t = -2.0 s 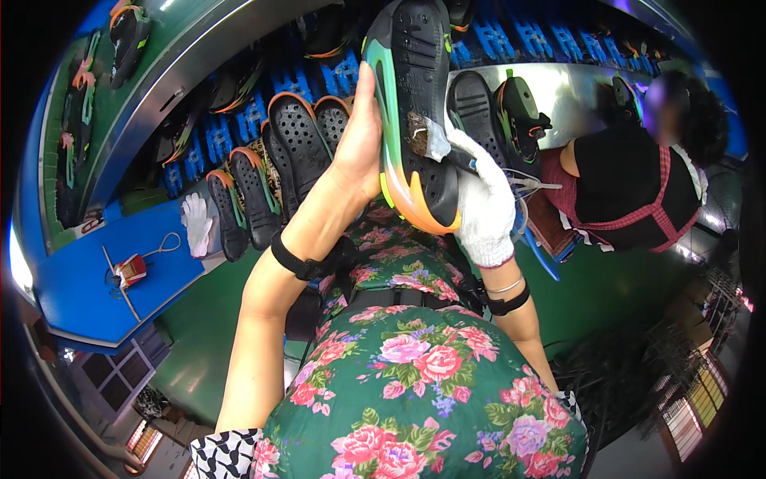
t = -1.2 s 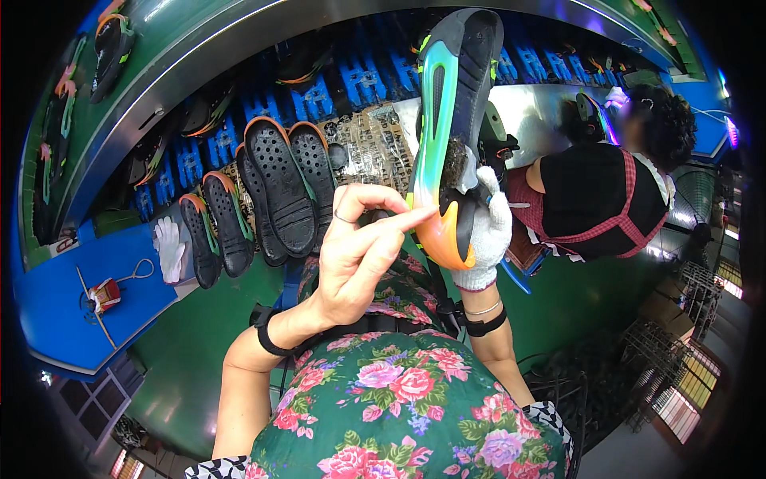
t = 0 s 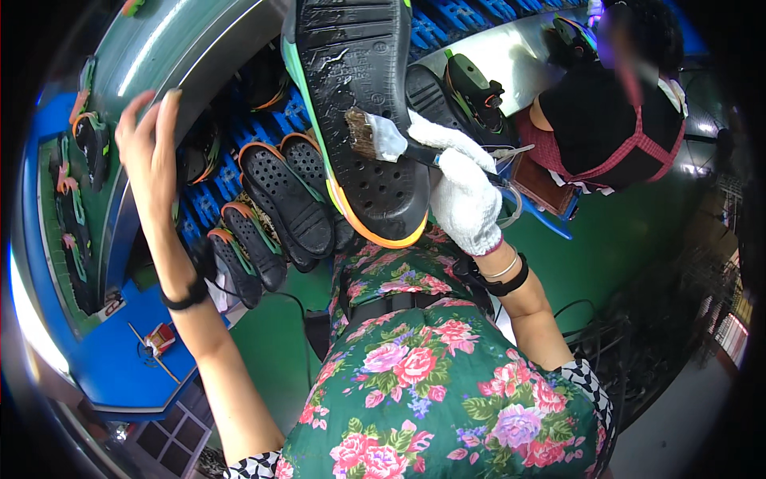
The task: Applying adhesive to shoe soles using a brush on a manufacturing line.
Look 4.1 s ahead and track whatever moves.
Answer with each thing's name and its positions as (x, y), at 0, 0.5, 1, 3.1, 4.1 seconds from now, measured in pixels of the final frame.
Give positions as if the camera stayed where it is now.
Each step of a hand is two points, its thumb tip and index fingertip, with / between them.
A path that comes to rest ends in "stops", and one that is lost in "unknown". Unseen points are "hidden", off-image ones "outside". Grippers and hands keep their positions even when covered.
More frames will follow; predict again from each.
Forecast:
glue brush with feed tube: (413, 150) (389, 143) (395, 146) (385, 172) (365, 238)
black sole with green-orange trim: (359, 108) (342, 102) (354, 99) (327, 119) (272, 123)
left hand: (191, 96)/(174, 83) (379, 247)/(395, 237) (378, 237)/(383, 220) (154, 129)/(168, 83) (189, 161)/(310, 108)
right hand: (452, 156)/(423, 129) (417, 154)/(396, 129) (420, 157)/(399, 134) (409, 190)/(384, 154) (378, 255)/(361, 240)

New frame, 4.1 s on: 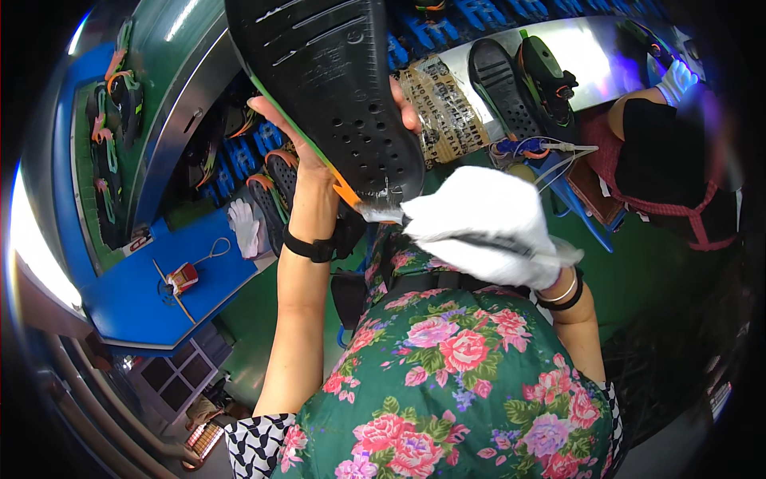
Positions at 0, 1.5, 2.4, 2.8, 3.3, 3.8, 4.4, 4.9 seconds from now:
glue brush with feed tube: (429, 225) (419, 241) (451, 152) (440, 155) (390, 119) (390, 121) (391, 162) (392, 168)
black sole with green-orange trim: (337, 84) (453, 121) (401, 122) (398, 128) (373, 130) (381, 125) (353, 96) (328, 86)
left hand: (236, 117)/(382, 73) (390, 68)/(451, 111) (391, 128)/(424, 116) (337, 132)/(392, 115) (327, 148)/(412, 116) (349, 152)/(415, 131) (321, 133)/(391, 105) (292, 120)/(385, 66)
right hand: (438, 244)/(426, 228) (438, 257)/(417, 246) (456, 157)/(447, 146) (453, 169)/(444, 157) (416, 169)/(390, 146) (405, 174)/(380, 139) (408, 176)/(392, 159) (399, 201)/(377, 190)

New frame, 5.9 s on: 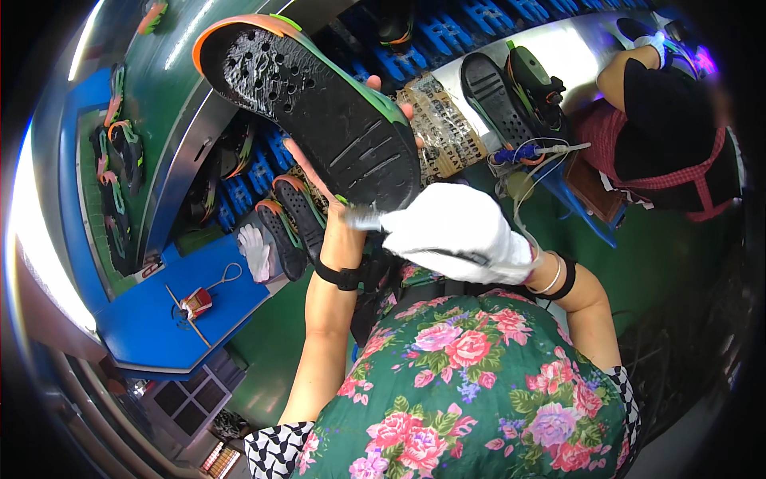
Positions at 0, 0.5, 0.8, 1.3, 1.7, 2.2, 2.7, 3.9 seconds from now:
glue brush with feed tube: (401, 228) (421, 221) (412, 253) (412, 226) (416, 209) (431, 213) (443, 101) (453, 172)
black sole with green-orange trim: (323, 114) (346, 100) (376, 101) (444, 117) (452, 124) (405, 107) (396, 142) (178, 64)
left hand: (274, 147)/(355, 76) (282, 137)/(399, 97) (308, 108)/(406, 96) (369, 103)/(409, 107) (387, 107)/(415, 113) (354, 105)/(409, 103) (339, 147)/(400, 134) (194, 70)/(130, 97)
right hand: (410, 248)/(401, 239) (422, 238)/(412, 225) (427, 265)/(411, 256) (446, 256)/(422, 245) (445, 246)/(419, 239) (425, 234)/(417, 222) (435, 151)/(424, 126) (450, 177)/(440, 161)

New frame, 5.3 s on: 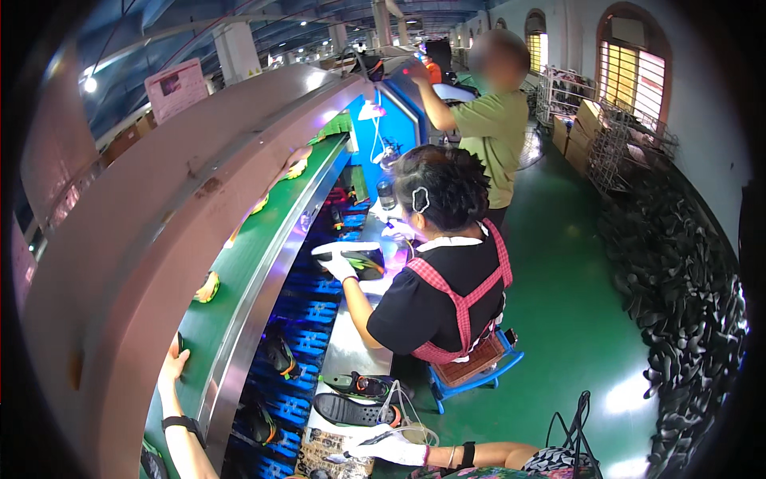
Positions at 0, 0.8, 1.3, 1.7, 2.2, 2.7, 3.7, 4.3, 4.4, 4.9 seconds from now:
glue brush with feed tube: (363, 445) (354, 455) (357, 444) (337, 446) (321, 456) (323, 456) (321, 461) (315, 456) (324, 450) (345, 423)
black sole with green-orange trim: (178, 345) (182, 452) outside (303, 476) (314, 473) (315, 477) (320, 473) (327, 476) (333, 472) (363, 445)
left hand: (184, 358)/(158, 340) outside/(174, 470) outside/(234, 474) outside/(297, 470) outside/(303, 457) outside/(294, 468) outside/(301, 464) outside/(305, 462) outside/(314, 461) outside
right hand: (353, 455)/(344, 448) (346, 466)/(339, 462) (346, 455)/(337, 449) (329, 459)/(316, 452) (316, 462)/(305, 457) (324, 469)/(312, 460) (329, 466)/(318, 460) (330, 461)/(319, 452) (338, 452)/(325, 449) (359, 416)/(347, 413)

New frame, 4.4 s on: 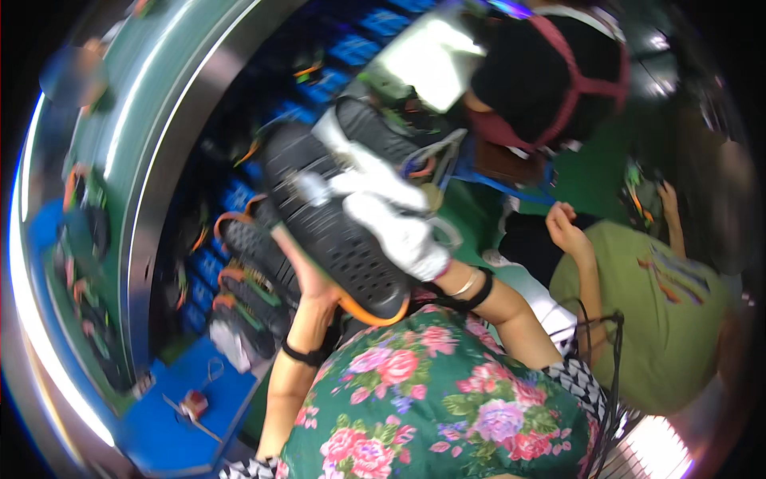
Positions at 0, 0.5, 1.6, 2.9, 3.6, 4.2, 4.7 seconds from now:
glue brush with feed tube: (341, 192) (382, 157) (322, 234) (361, 179) (330, 223) (388, 203) (367, 198)
black sole with green-orange trim: (333, 225) (385, 196) (308, 253) (355, 211) (320, 241) (364, 217) (352, 218)
black sole with green-orange trim: (254, 299) (254, 299) (232, 177) hidden hidden hidden hidden
black sole with green-orange trim: (245, 327) (245, 327) (245, 327) (238, 313) (226, 220) (394, 93) (385, 89)
left hand: (271, 226)/(312, 193) (260, 290)/(261, 277) (254, 276)/(258, 259) (244, 299)/(227, 311) (233, 248)/(225, 229) (375, 126)/(368, 106) (389, 125)/(370, 112)
right hand: (360, 204)/(343, 191) (410, 158)/(392, 144) (348, 232)/(322, 222) (384, 177)/(363, 165) (360, 218)/(332, 207) (414, 207)/(393, 197) (391, 199)/(368, 186)

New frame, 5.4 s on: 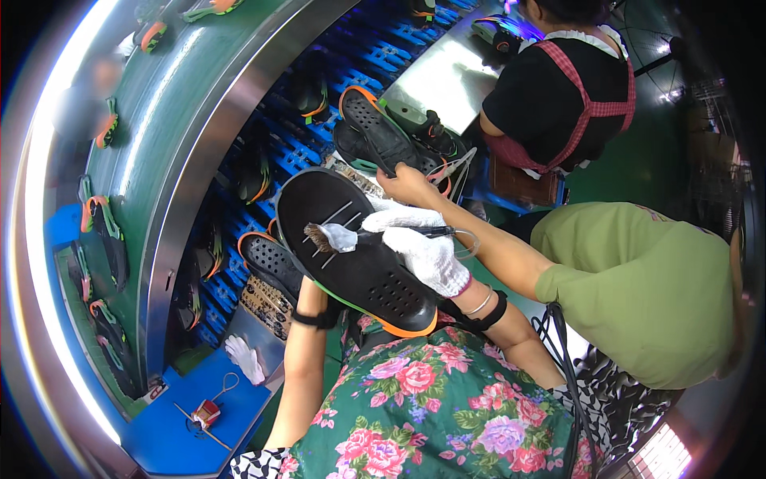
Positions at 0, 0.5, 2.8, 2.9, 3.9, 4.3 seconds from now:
black sole with green-orange trim: hidden hidden (405, 185) (405, 185) (388, 177) (385, 175)
left hand: (332, 177)/(333, 161) (171, 277)/(161, 259) (281, 453)/(255, 442) (274, 444)/(247, 430) (335, 196)/(335, 184) (357, 186)/(347, 174)

